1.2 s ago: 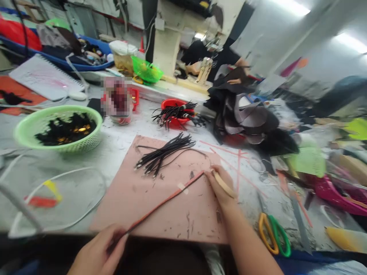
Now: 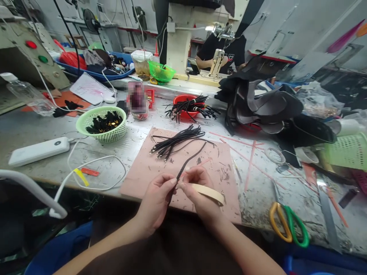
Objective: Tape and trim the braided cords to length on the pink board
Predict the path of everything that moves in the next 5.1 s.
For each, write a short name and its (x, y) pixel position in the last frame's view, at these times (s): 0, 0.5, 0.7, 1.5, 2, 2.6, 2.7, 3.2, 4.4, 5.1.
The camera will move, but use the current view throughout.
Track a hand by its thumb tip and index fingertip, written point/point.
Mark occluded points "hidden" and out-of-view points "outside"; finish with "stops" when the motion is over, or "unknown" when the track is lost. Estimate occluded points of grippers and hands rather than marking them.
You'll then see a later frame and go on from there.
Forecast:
roll of beige masking tape: (208, 194) (216, 202) (218, 203) (221, 209) (220, 206) (218, 206) (218, 206) (228, 151) stops
scissors with yellow and green handles: (284, 215) (284, 215) (284, 215) (284, 215) (284, 215) (284, 215) (284, 215) (284, 215) hidden (209, 241)
black braided cord: (182, 168) (194, 172) (191, 172) (211, 195) (220, 195) (210, 193) (212, 196) (187, 167) (183, 170) (181, 172)
left hand: (176, 180)/(174, 182) (185, 190)/(183, 193) (186, 194)/(187, 197) (192, 201)/(187, 206) (198, 210)/(192, 214) (192, 202)/(185, 208) (190, 201)/(184, 209) (177, 189)/(173, 194) (176, 198)/(171, 202) (171, 203)/(166, 205)
right hand: (183, 184)/(189, 176) (189, 190)/(197, 184) (187, 194)/(190, 189) (190, 197)/(189, 198) (193, 206)/(191, 206) (191, 198)/(192, 200) (191, 198)/(189, 201) (216, 152)/(216, 154) unknown

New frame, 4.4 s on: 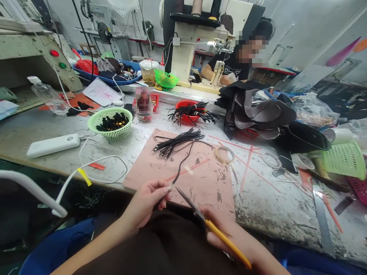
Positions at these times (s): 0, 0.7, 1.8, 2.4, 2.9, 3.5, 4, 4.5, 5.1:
scissors with yellow and green handles: hidden (202, 226) (266, 194) (273, 209) stops
black braided cord: (181, 164) (180, 166) (181, 170) (172, 178) (174, 177) (174, 177) (178, 179) (177, 178) (175, 146)
left hand: (174, 187)/(169, 192) (169, 192)/(165, 195) (159, 189)/(157, 195) (148, 188)/(144, 193) unknown

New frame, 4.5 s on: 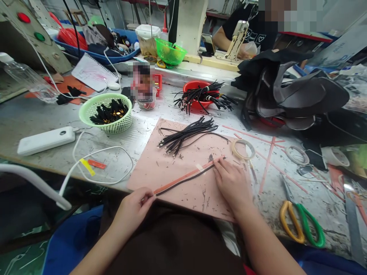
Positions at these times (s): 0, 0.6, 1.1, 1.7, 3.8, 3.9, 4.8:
black braided cord: (187, 178) (182, 139) hidden hidden hidden hidden hidden
black braided cord: hidden hidden hidden hidden (196, 184) (192, 192) (183, 178)
left hand: (153, 196)/(152, 200) (153, 192)/(148, 199) (156, 182)/(151, 193) (203, 195)/(202, 198) unknown
right hand: (216, 168)/(214, 161) (206, 130)/(205, 131) (240, 148)/(237, 146) (207, 188)/(206, 193) (213, 185)/(210, 186) (204, 190)/(201, 191) (216, 167)/(207, 164)

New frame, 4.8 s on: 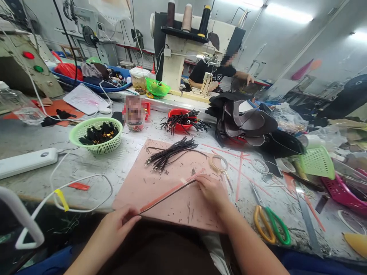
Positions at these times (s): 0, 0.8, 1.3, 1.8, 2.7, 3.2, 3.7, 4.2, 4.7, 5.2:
roll of beige masking tape: (218, 163) (218, 163) (218, 163) (218, 163) (218, 163) (220, 162) (222, 196) (224, 220) (233, 224) (229, 224)
black braided cord: (171, 194) (173, 195) (172, 193) (172, 193) (175, 196) (179, 190) (195, 177) (193, 184) (202, 190) (203, 192)
left hand: (139, 216)/(137, 222) (147, 209)/(142, 216) unknown
right hand: (200, 181)/(193, 179) (186, 199)/(180, 185) (193, 189)/(196, 173) (195, 188)/(197, 172) (199, 192)/(200, 175) (215, 170)/(213, 163) (208, 190)/(215, 192) (199, 204)/(199, 201) (203, 213)/(207, 211) (199, 211)/(205, 208)

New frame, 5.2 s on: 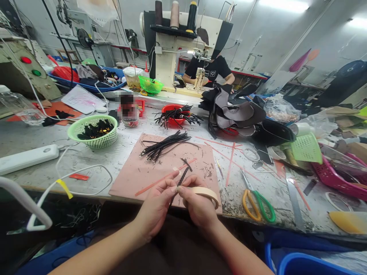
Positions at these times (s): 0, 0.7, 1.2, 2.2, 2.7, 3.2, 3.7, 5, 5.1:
roll of beige masking tape: (204, 196) (207, 197) (206, 196) (210, 201) (233, 162) (230, 167) stops
scissors with yellow and green handles: (255, 199) (255, 199) (255, 199) (255, 199) (254, 198) (252, 195) (225, 222) (223, 192) (240, 191)
black braided cord: (185, 173) (187, 177) (193, 173) (209, 185) (205, 167) (197, 170) (196, 171) (188, 175) (188, 176)
left hand: (178, 186)/(175, 194) (181, 190)/(174, 190) (180, 190)/(177, 195) (184, 196)/(180, 205) (178, 186)/(174, 193) (181, 187)/(176, 192) (181, 188)/(176, 194) (166, 180)/(159, 182) (162, 178)/(159, 177)
right hand: (180, 188)/(187, 187) (180, 191)/(178, 192) (178, 190)/(177, 192) (184, 194)/(181, 198) (219, 164)/(222, 167) (257, 208)/(255, 197) (218, 232)/(208, 211) (216, 204)/(209, 195) (232, 192)/(236, 188)

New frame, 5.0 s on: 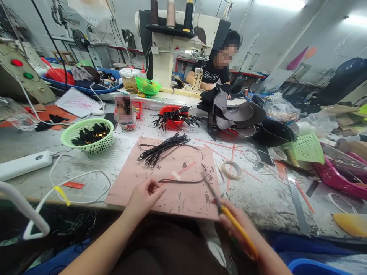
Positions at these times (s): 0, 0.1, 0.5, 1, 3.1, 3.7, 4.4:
scissors with yellow and green handles: (228, 214) (245, 205) (265, 212) stops
black braided cord: (188, 182) (188, 182) (188, 183) (169, 151) hidden hidden hidden
bundle of black braided cords: (163, 149) (163, 149) (163, 149) (163, 149) (163, 149) (155, 159) (129, 165)
long black braided cord: hidden hidden hidden hidden hidden (94, 172) (69, 175)
left hand: (165, 188)/(158, 190) (161, 184)/(158, 183) (157, 183)/(160, 185) (145, 165)/(151, 164) unknown
right hand: (218, 212)/(211, 202) (234, 198)/(238, 192) (237, 190)/(234, 181) (191, 147)/(185, 147) (77, 106)/(43, 87) (166, 157)/(160, 153) (136, 164)/(136, 161)

